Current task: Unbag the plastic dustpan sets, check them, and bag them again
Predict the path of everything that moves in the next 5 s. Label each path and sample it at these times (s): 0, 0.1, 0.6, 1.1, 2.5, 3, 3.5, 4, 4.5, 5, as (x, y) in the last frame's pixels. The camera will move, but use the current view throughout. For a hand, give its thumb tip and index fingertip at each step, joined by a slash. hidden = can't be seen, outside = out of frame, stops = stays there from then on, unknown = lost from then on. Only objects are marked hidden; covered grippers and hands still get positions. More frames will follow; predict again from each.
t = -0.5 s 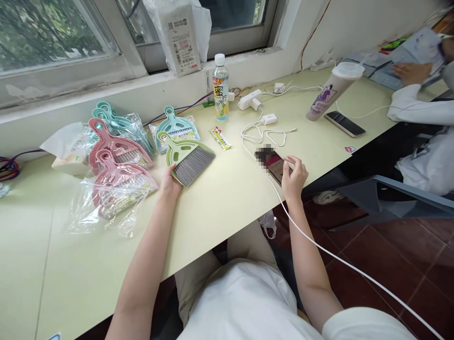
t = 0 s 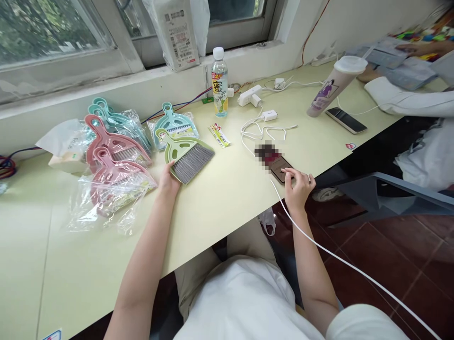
right hand: (289, 173)/(286, 169) (284, 171)/(286, 163) (287, 181)/(297, 169) (277, 180)/(303, 164) (281, 174)/(293, 164) (282, 152)/(285, 151) (278, 156)/(283, 157) (279, 155)/(285, 154) (279, 153)/(284, 152) (283, 151)/(287, 151)

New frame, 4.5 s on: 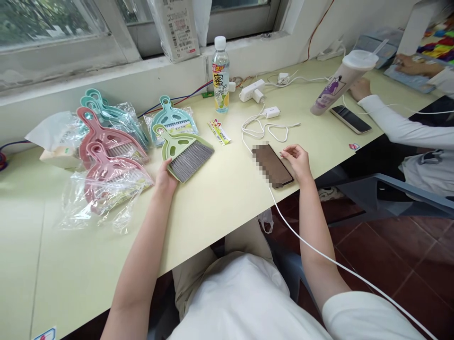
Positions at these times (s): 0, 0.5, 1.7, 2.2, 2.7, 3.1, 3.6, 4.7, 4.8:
yellow-green paper label: (220, 131) (220, 131) (220, 131) (220, 131) (220, 131) (220, 131) (213, 140) (199, 159) (196, 167)
right hand: (281, 152)/(285, 151) (284, 150)/(288, 150) (270, 188)/(292, 162) (278, 177)/(304, 153) (248, 238)/(247, 239) (216, 151)/(221, 137) (230, 149)/(224, 140) (211, 149)/(210, 147) (208, 152)/(207, 150)

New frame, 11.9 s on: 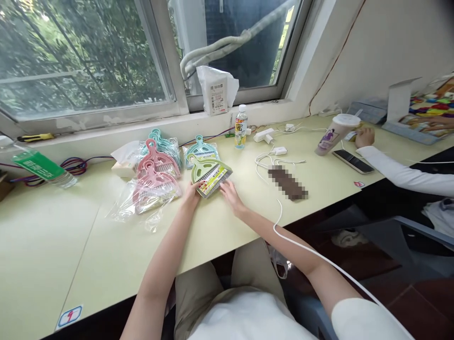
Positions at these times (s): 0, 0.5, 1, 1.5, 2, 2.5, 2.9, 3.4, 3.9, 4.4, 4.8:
green dustpan and brush set: (209, 174) (208, 172) (208, 173) (208, 173) (208, 172) (209, 173) (210, 171) (210, 171) (216, 167) (215, 175) (208, 178)
yellow-green paper label: (213, 180) (213, 178) (213, 178) (213, 178) (213, 177) (214, 178) (215, 176) (215, 176) (220, 172) (222, 177) (213, 182)
clear plastic bag: (140, 205) (140, 205) (140, 205) (140, 205) (140, 205) (140, 205) (140, 205) (149, 201) (179, 162) (170, 164) (183, 160)
left hand: (205, 182)/(201, 174) (204, 180)/(199, 172) (202, 177)/(201, 174) (206, 182)/(200, 171) (207, 182)/(201, 170) (205, 182)/(200, 172) (203, 178)/(197, 168) (167, 193)/(161, 196) (180, 179)/(185, 170) (179, 184)/(179, 168) (183, 182)/(188, 168)
right hand: (221, 184)/(223, 178) (216, 173)/(219, 172) (215, 174)/(219, 173) (216, 175)/(218, 173) (216, 175)/(218, 173) (217, 177)/(219, 174) (218, 177)/(220, 173) (217, 176)/(220, 173) (223, 173)/(226, 170) (226, 176)/(225, 171) (217, 179)/(218, 174)

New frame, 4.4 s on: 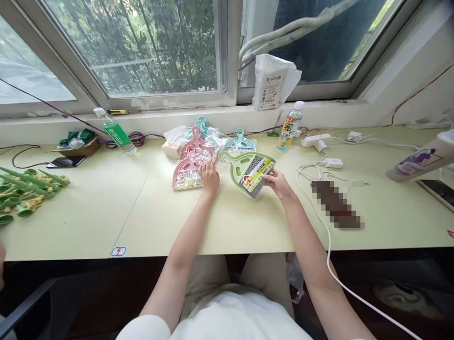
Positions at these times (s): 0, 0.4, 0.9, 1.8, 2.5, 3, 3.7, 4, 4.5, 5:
green dustpan and brush set: (250, 172) (242, 173) (244, 171) (249, 163) (249, 165) (253, 161) (251, 167) (248, 164) (248, 163) (258, 159)
yellow-green paper label: (257, 175) (247, 178) (247, 176) (254, 169) (253, 171) (257, 169) (252, 177) (251, 172) (253, 171) (260, 167)
clear plastic bag: (209, 151) (223, 150) (229, 151) (237, 153) (241, 154) (247, 153) (249, 163) (247, 162) (248, 162) (258, 159)
left hand: (213, 171)/(217, 156) (218, 171)/(225, 158) (225, 174)/(235, 162) (231, 166)/(235, 163) (237, 168)/(238, 164) (243, 170)/(246, 167) (244, 178)/(240, 165) (242, 175)/(236, 162) (244, 176)/(240, 166) (250, 176)/(250, 169)
right hand: (262, 175)/(262, 169) (252, 176)/(254, 172) (251, 176)/(252, 171) (256, 173)/(257, 170) (255, 173)/(256, 171) (258, 172)/(260, 170) (269, 167)/(265, 171) (259, 169)/(259, 168) (255, 175)/(259, 169) (261, 171)/(265, 166)

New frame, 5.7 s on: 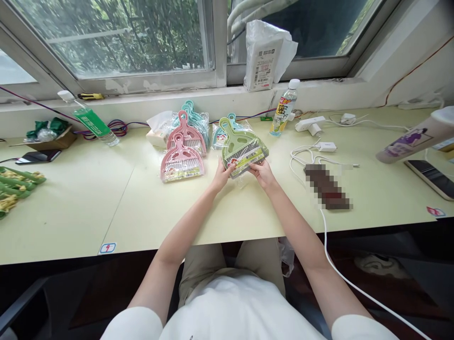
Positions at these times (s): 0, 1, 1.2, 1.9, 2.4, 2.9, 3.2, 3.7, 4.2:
green dustpan and brush set: (243, 149) (220, 172) (234, 157) (239, 153) (229, 152) (236, 157) (238, 160) (240, 150) (230, 134)
yellow-green paper label: (248, 159) (228, 177) (239, 166) (242, 162) (232, 160) (238, 166) (240, 170) (238, 159) (231, 142)
clear plastic bag: (243, 149) (220, 173) (231, 158) (239, 154) (229, 155) (236, 157) (238, 160) (240, 150) (230, 134)
right hand: (248, 162)/(252, 156) (232, 178)/(233, 166) (241, 167)/(246, 160) (246, 164)/(249, 157) (261, 158)/(252, 150) (254, 158)/(253, 160) (254, 162)/(256, 151) (253, 158)/(256, 150) (243, 141)/(250, 134)

